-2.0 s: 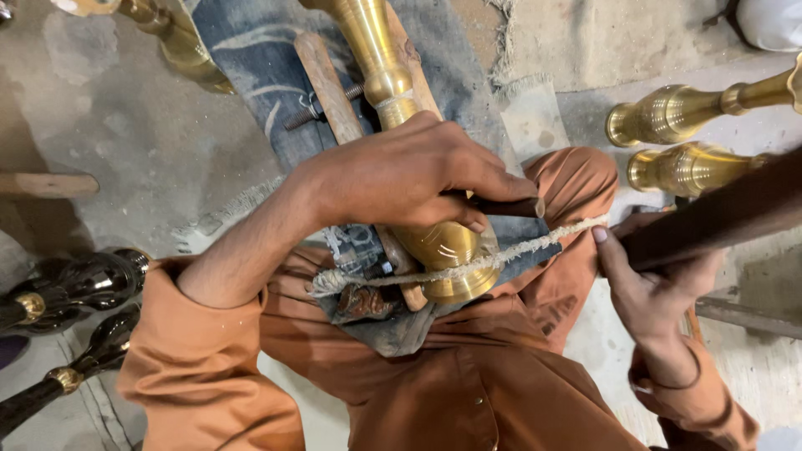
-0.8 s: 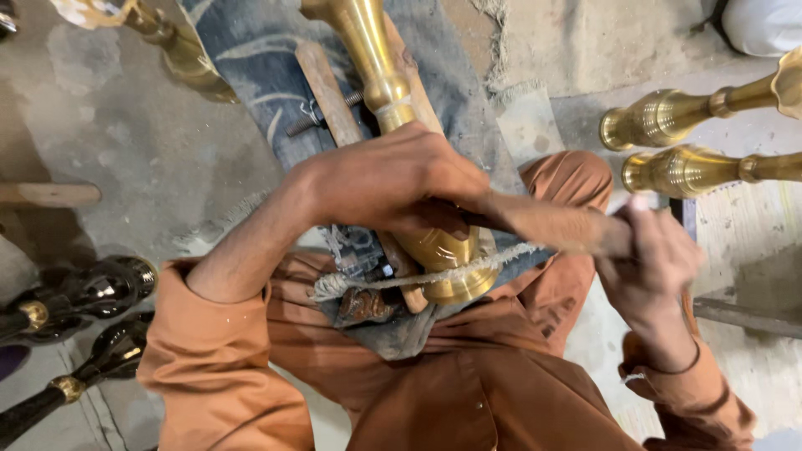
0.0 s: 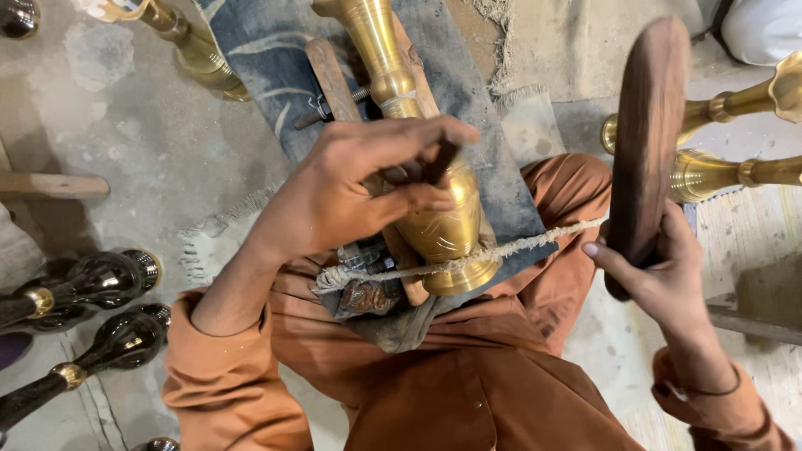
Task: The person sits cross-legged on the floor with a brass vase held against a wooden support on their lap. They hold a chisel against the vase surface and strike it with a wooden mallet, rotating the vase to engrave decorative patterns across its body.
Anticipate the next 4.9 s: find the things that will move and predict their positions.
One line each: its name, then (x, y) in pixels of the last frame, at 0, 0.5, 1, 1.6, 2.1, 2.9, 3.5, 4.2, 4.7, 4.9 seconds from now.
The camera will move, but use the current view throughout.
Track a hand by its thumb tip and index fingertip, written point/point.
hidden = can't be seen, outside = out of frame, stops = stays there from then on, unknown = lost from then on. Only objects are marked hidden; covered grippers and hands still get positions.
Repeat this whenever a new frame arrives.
dark wooden mallet stick: (645, 150) (661, 121) (701, 97) (648, 62) (589, 46) (502, 154) (408, 71) (491, 155) (512, 78) (496, 82)
small metal chisel: (439, 163) (446, 154) (460, 170) (425, 165) (403, 167) (402, 177) (401, 184) (407, 191) (411, 196) (407, 198)
left hand: (448, 203)/(471, 133) (450, 192)/(472, 120) (451, 200)/(494, 150) (433, 191)/(438, 159) (427, 187)/(416, 145) (427, 202)/(423, 173) (420, 197)/(407, 159) (427, 209)/(421, 185) stops
right hand: (596, 247)/(629, 210) (643, 238)/(694, 160) (683, 219)/(731, 141) (674, 150)/(663, 86) (639, 134)/(579, 66) (653, 132)/(601, 71) (659, 135)/(640, 46) (632, 154)/(575, 60) (619, 152)/(572, 58) (622, 153)/(566, 62)

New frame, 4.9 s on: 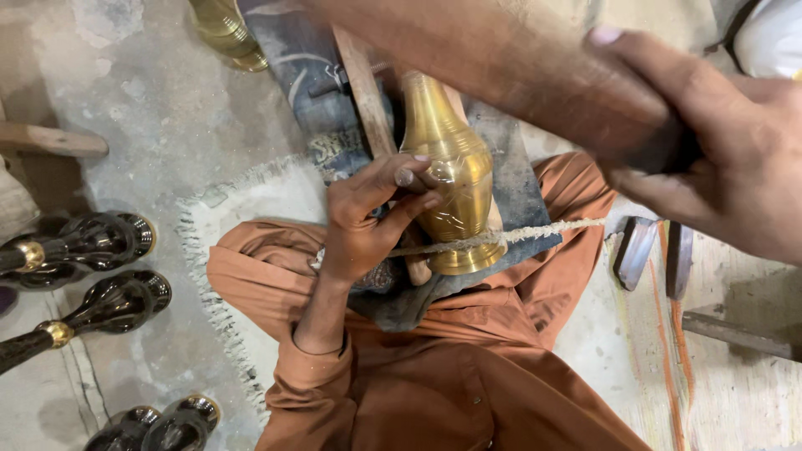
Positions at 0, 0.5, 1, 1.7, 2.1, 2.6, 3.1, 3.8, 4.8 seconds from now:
dark wooden mallet stick: (514, 69) (495, 159) (540, 134) (634, 110) (696, 88) (598, 105) (521, 117) (538, 133) (676, 88)
small metal chisel: (412, 182) (411, 172) (408, 161) (476, 146) (466, 157) (445, 150) (440, 168) (438, 172) (453, 193)
left hand: (430, 201)/(427, 175) (431, 209)/(429, 190) (430, 183)/(422, 148) (475, 177)/(507, 114) (465, 182)/(477, 152) (462, 178)/(462, 136) (458, 181)/(447, 150) (451, 187)/(442, 164) (454, 208)/(459, 182)
right hand: (631, 151)/(587, 51) (638, 176)/(596, 81) (679, 192)/(685, 101) (732, 179)/(726, 155) (709, 172)/(711, 131) (670, 128)/(658, 46) (665, 142)/(653, 54) (666, 159)/(660, 70) (654, 195)/(678, 98)

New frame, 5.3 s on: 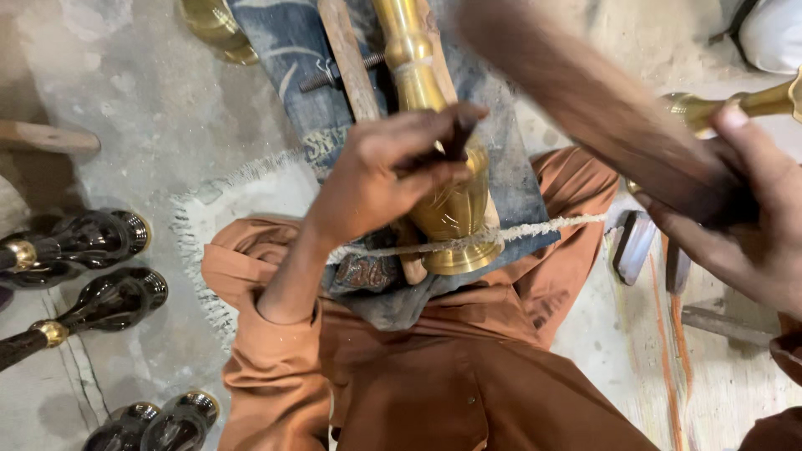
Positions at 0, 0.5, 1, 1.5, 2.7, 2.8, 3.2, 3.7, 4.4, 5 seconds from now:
dark wooden mallet stick: (601, 113) (692, 80) (638, 68) (524, 84) (578, 73) (525, 126) (531, 131) (570, 91) (538, 106) (723, 35)
small metal chisel: (457, 140) (471, 142) (455, 145) (437, 148) (439, 164) (437, 170) (435, 170) (427, 146) (402, 141) (406, 127)
left hand: (469, 170)/(483, 115) (465, 175)/(473, 136) (462, 173)/(469, 127) (454, 171)/(449, 126) (451, 182)/(445, 150) (453, 182)/(447, 151) (452, 184)/(446, 150) (449, 173)/(435, 112) (432, 148)/(414, 137) (429, 139)/(410, 111)
right hand: (658, 209)/(713, 128) (670, 169)/(714, 76) (636, 145)/(657, 34) (646, 130)/(630, 37) (644, 164)/(627, 60) (647, 167)/(628, 68) (652, 168)/(639, 80) (661, 181)/(684, 82) (659, 133)/(628, 76) (646, 91)/(613, 36)

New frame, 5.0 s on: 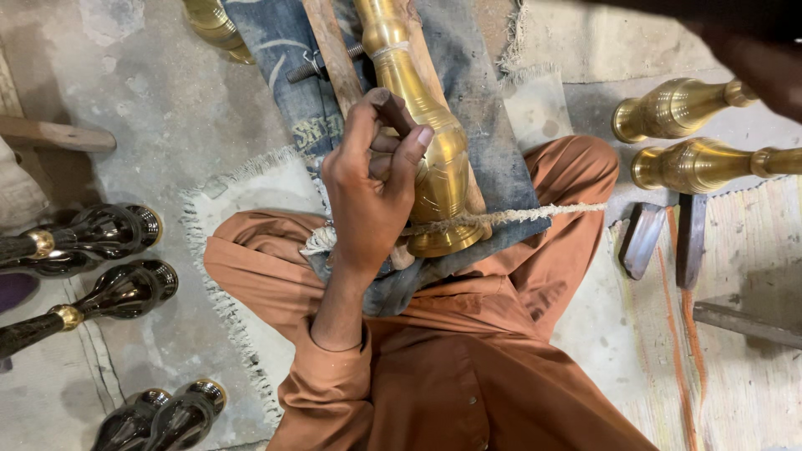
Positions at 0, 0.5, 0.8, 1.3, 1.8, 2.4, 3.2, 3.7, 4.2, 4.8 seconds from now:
dark wooden mallet stick: (714, 13) (557, 53) (470, 75) (464, 77) (443, 62) (464, 108) (472, 118) (454, 153) (447, 169) (458, 145)
small metal chisel: (397, 118) (400, 124) (406, 136) (403, 138) (402, 141) (400, 152) hidden hidden hidden hidden
left hand: (421, 129)/(402, 102) (426, 134)/(402, 112) (427, 137)/(404, 125) (427, 141)/(404, 133) (426, 148)/(409, 147) (424, 154)/(408, 160) (426, 165)/(401, 149) (429, 173)/(412, 169) (436, 180)/(416, 171) (435, 182)/(412, 168)

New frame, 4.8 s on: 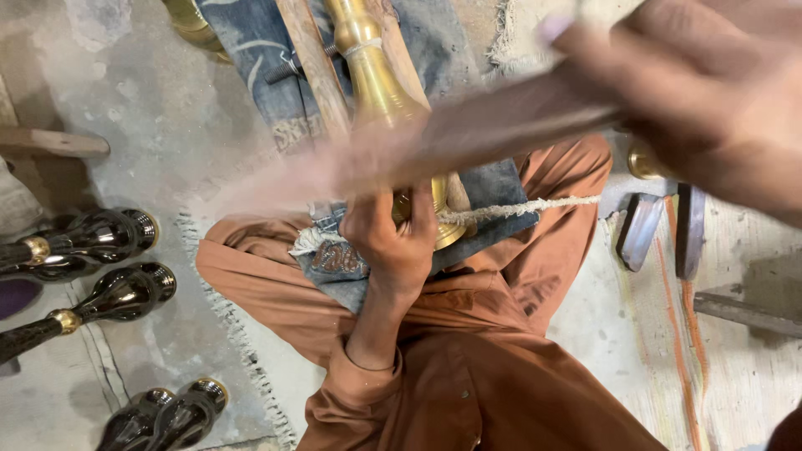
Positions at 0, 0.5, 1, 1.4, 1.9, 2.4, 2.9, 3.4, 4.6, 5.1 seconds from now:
dark wooden mallet stick: (439, 140) (475, 157) (489, 165) (478, 145) (523, 169) (528, 74) (521, 85) (490, 87) (372, 46) (391, 52)
small metal chisel: hidden hidden hidden hidden hidden (355, 183) (388, 139) (391, 151) (375, 157) (380, 160)
left hand: (423, 178)/(399, 164) (428, 183)/(409, 170) (434, 187)/(416, 173) (435, 185)/(418, 172) (451, 185)/(433, 165) (396, 174)/(361, 167) (415, 146)/(389, 113) (415, 147)/(397, 124) (405, 156)/(383, 152) (409, 159)/(387, 160)
right hand: (596, 107)/(547, 24) (618, 107)/(566, 27) (639, 98)/(604, 52) (643, 100)/(618, 23) (650, 119)/(625, 56) (655, 116)/(633, 28) (621, 103)/(601, 43) (679, 63)/(628, 6) (622, 86)/(567, 17) (601, 94)/(580, 7)

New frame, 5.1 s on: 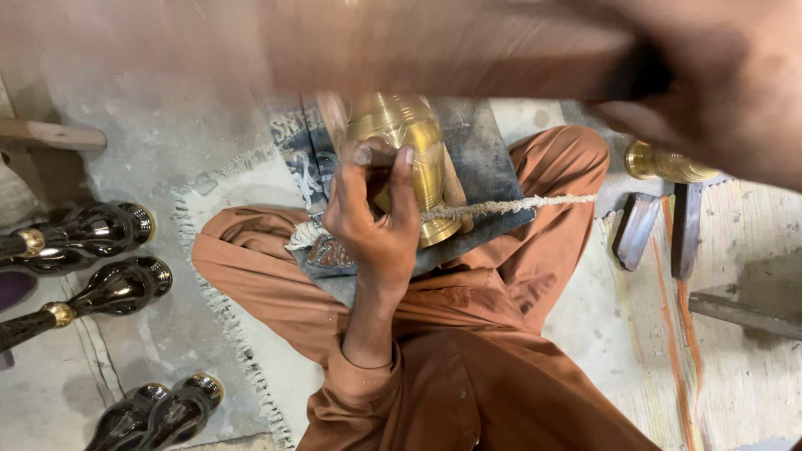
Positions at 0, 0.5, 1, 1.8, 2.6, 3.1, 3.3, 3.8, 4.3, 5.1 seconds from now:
dark wooden mallet stick: (388, 48) (376, 53) (366, 58) hidden (396, 111) (443, 147) (454, 138) (549, 83) (542, 98) (629, 8)
small metal chisel: (377, 157) (381, 161) (384, 164) (392, 168) (401, 174) (378, 174) (367, 174) (339, 174) (381, 143) (410, 120)
left hand: (407, 155)/(384, 157) (408, 158)/(385, 157) (409, 163)/(385, 155) (415, 168)/(395, 164) (420, 175)/(402, 171) (426, 183)/(409, 176) (433, 179)/(414, 166) (375, 168)/(351, 158) (409, 152)/(384, 118) (427, 133)/(417, 91)

